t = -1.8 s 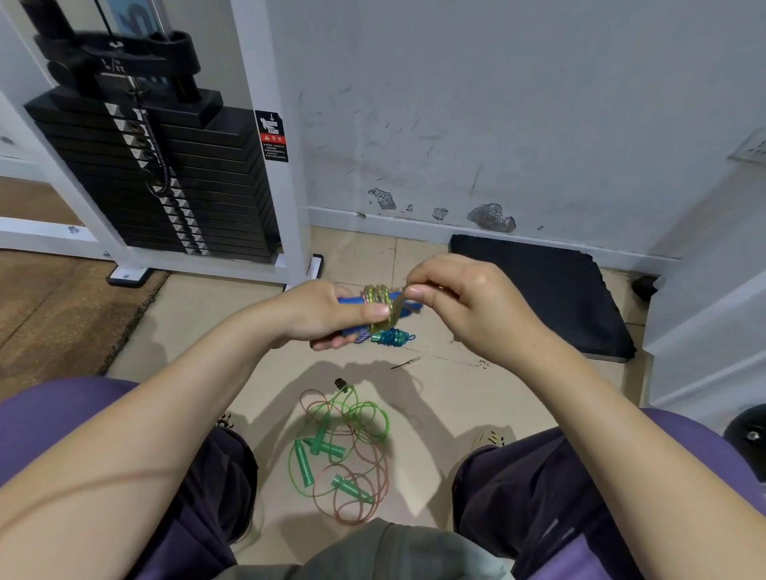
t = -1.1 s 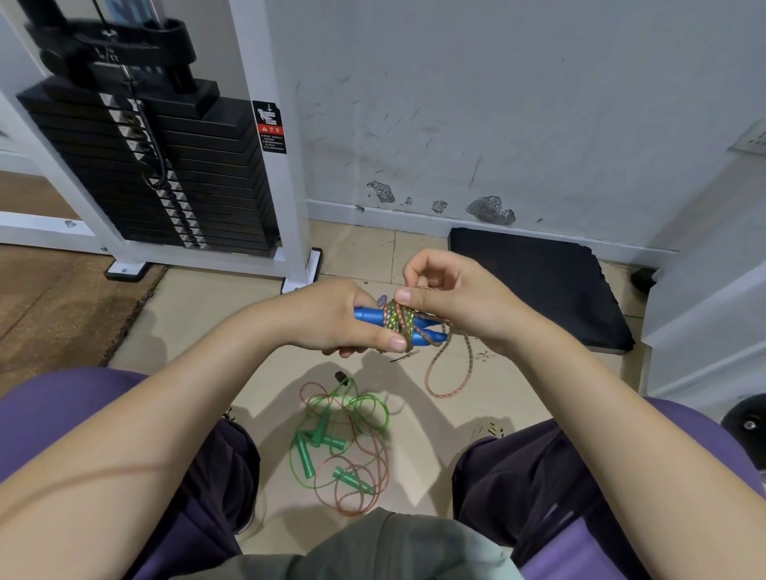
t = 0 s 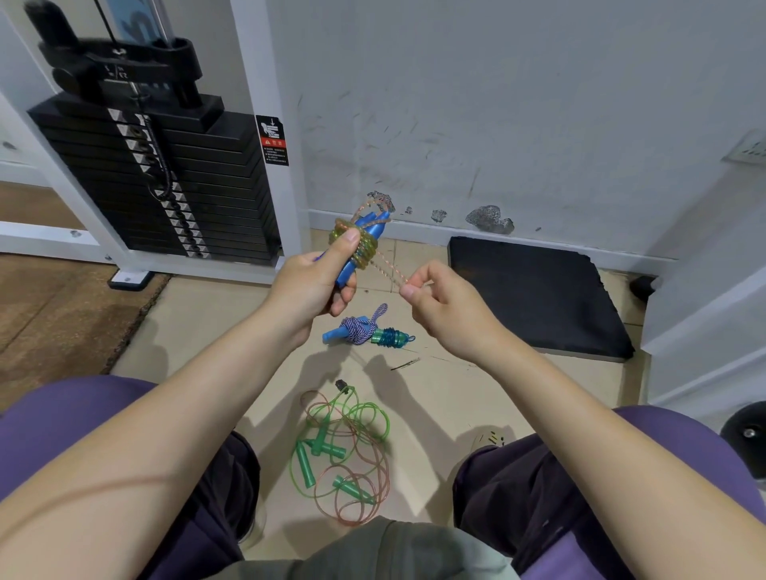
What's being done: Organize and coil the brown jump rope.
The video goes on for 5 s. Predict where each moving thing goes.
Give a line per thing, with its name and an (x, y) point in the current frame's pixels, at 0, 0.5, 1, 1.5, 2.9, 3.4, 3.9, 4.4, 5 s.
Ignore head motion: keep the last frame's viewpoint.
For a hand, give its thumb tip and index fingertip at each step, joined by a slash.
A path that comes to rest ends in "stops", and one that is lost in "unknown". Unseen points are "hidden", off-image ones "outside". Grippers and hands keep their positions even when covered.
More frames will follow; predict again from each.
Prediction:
brown jump rope with blue handles: (357, 243) (350, 239) (387, 305) (393, 337) (344, 274) (345, 269) (323, 256) (328, 264) (384, 319)
left hand: (357, 225)/(353, 276) (351, 222)/(346, 275) (402, 302)/(363, 335) (408, 331)/(419, 332) (360, 244)/(359, 262) (373, 263)/(366, 257) (348, 239)/(341, 246) (358, 257)/(341, 253) (418, 331)/(396, 325)
right hand: (404, 285)/(412, 295) (410, 280)/(422, 309) (413, 277)/(415, 292) (395, 289)/(400, 308) (421, 297)/(421, 317) (410, 323)/(415, 348) (397, 311)/(399, 326) (404, 298)/(417, 326) (412, 283)/(412, 315)

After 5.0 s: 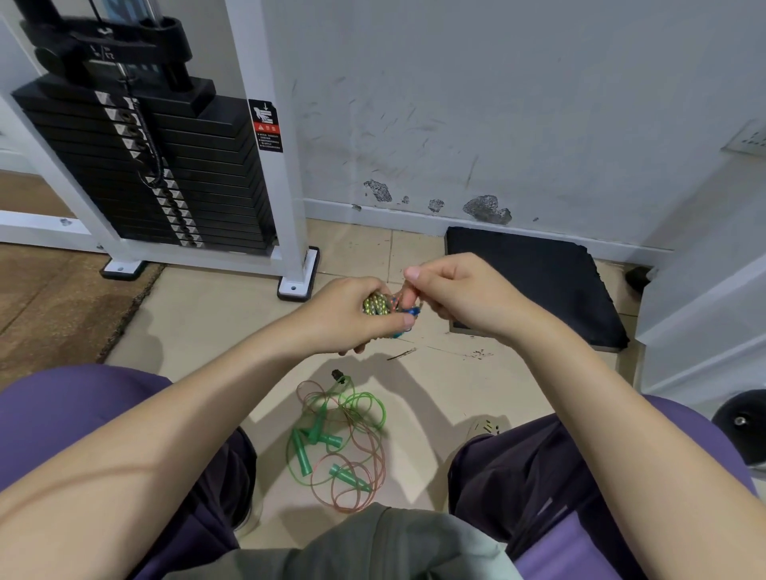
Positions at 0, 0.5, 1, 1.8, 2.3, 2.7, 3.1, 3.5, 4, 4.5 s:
brown jump rope with blue handles: (379, 307) (366, 303) (371, 309) (342, 303) (342, 301) (342, 300) (347, 309) (358, 312) (357, 312) (363, 319)
left hand: (414, 320)/(392, 314) (400, 303)/(385, 306) (408, 305)/(396, 311) (380, 296)/(363, 305) (381, 294)/(361, 306) (381, 294)/(364, 304) (386, 311)/(368, 317) (404, 312)/(381, 322) (401, 312)/(381, 321) (404, 324)/(383, 328)
right hand: (408, 271)/(408, 303) (439, 284)/(431, 263) (434, 255)/(430, 234) (428, 274)/(441, 275) (441, 264)/(444, 271) (433, 314)/(422, 302) (426, 322)/(426, 315) (398, 299)/(404, 291) (406, 292)/(418, 286) (399, 299)/(398, 292)

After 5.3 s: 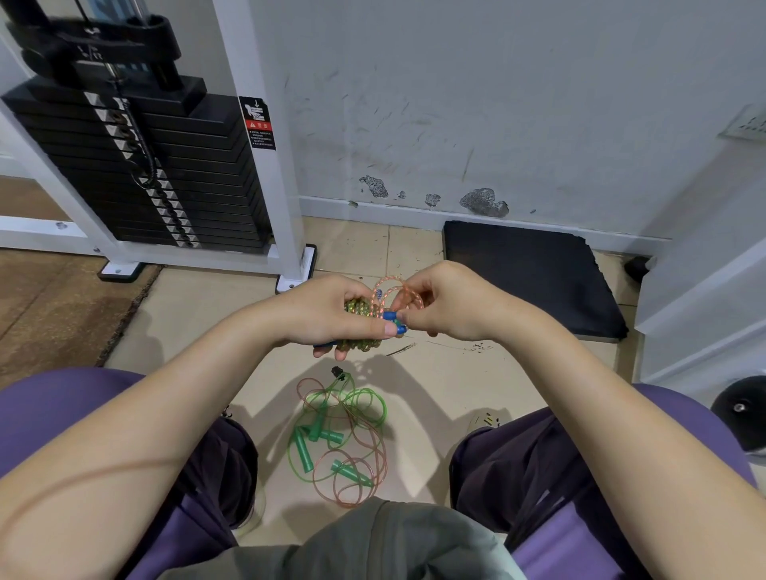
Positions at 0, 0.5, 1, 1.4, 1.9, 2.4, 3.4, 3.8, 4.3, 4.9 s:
brown jump rope with blue handles: (360, 322) (353, 317) (352, 315) (355, 312) (358, 308) (360, 306) (357, 305) (355, 288) (347, 315) (349, 334)
left hand: (399, 328)/(380, 329) (394, 325)/(378, 324) (397, 318)/(374, 325) (395, 320)/(377, 314) (396, 313)/(385, 305) (397, 323)/(388, 310) (397, 301)/(386, 300) (388, 279)/(375, 288) (364, 312)/(355, 315) (350, 337)/(333, 333)
right hand: (402, 315)/(402, 319) (390, 315)/(404, 300) (384, 311)/(389, 300) (398, 318)/(398, 305) (403, 302)/(407, 301) (390, 309)/(398, 294) (437, 242)/(453, 241) (434, 221)/(447, 223) (398, 306)/(408, 311) (381, 325)/(390, 324)

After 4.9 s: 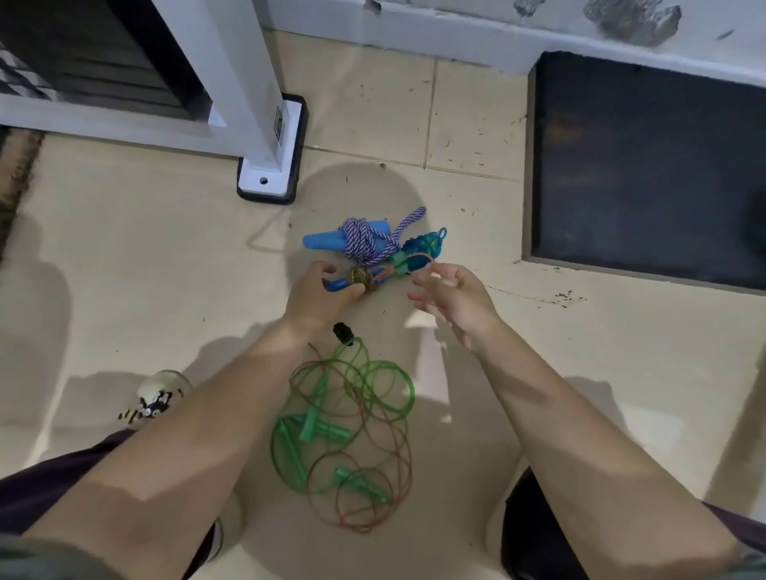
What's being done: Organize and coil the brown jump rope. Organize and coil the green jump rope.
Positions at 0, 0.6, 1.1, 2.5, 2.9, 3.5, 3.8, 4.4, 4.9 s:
green jump rope: (337, 413) (319, 423) (319, 490) hidden hidden hidden hidden hidden hidden
red jump rope with green handles: (361, 471) (360, 471) (335, 543) outside hidden outside outside outside hidden
left hand: (362, 286)/(335, 271) (352, 403)/(341, 378) (362, 356)/(349, 381) outside unknown
right hand: (418, 275)/(432, 269) (337, 384)/(344, 395) (373, 375)/(396, 398) unknown

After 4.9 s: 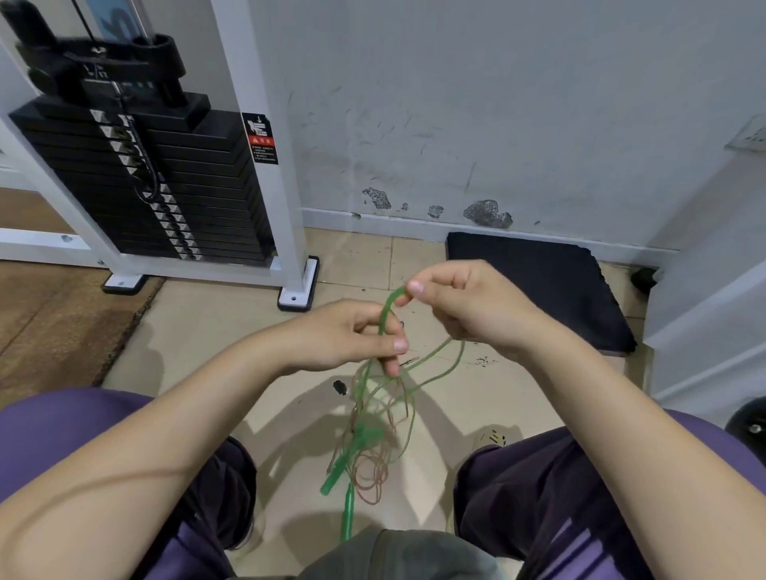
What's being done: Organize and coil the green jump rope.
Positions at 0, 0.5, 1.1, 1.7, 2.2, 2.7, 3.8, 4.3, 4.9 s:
green jump rope: (388, 365) (383, 364) (382, 349) (380, 363) (361, 385) (392, 345) (400, 342) (385, 340) (383, 333)
red jump rope with green handles: (366, 454) (360, 440) (347, 428) (328, 418) (319, 442) (352, 419) (382, 408) (375, 400) (378, 386)
left hand: (406, 347)/(403, 351) (374, 309)/(379, 318) (356, 333)/(344, 351) (391, 316)/(385, 343) (406, 342)/(400, 362) (364, 350)/(367, 339) (391, 329)/(384, 316) (378, 309)/(376, 317) (391, 324)/(386, 315)
right hand: (409, 283)/(403, 303) (416, 269)/(416, 326) (458, 251)/(445, 265) (396, 320)/(401, 292) (379, 336)/(377, 291) (403, 322)/(412, 337) (412, 273)/(421, 295) (407, 280)/(428, 260) (385, 326)/(388, 324)

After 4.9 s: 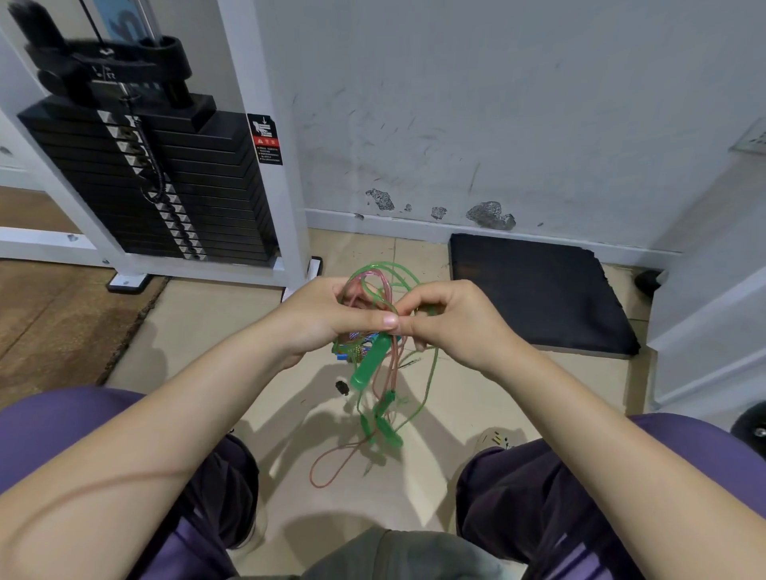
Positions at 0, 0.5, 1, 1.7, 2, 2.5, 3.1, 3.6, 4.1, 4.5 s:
green jump rope: (387, 332) (406, 324) (405, 330) (394, 337) (399, 355) (391, 339) (390, 304) (400, 279) (384, 303) (391, 276)
red jump rope with green handles: (382, 385) (367, 390) (380, 396) (368, 409) (355, 403) (352, 442) (337, 452) stops
left hand: (394, 323)/(390, 315) (374, 328)/(366, 323) (375, 325)/(379, 311) (375, 321)/(376, 325) (381, 322)/(379, 324) (319, 359)/(321, 351) (386, 311)/(388, 316) (375, 300)/(361, 309) (390, 316)/(377, 334) (356, 293)/(359, 304)
right hand: (389, 325)/(392, 324) (422, 278)/(427, 289) (416, 305)/(424, 289) (449, 280)/(443, 285) (400, 331)/(406, 334) (431, 324)/(454, 343) (429, 280)/(435, 306) (463, 257)/(451, 271) (387, 324)/(384, 310) (446, 264)/(453, 266)

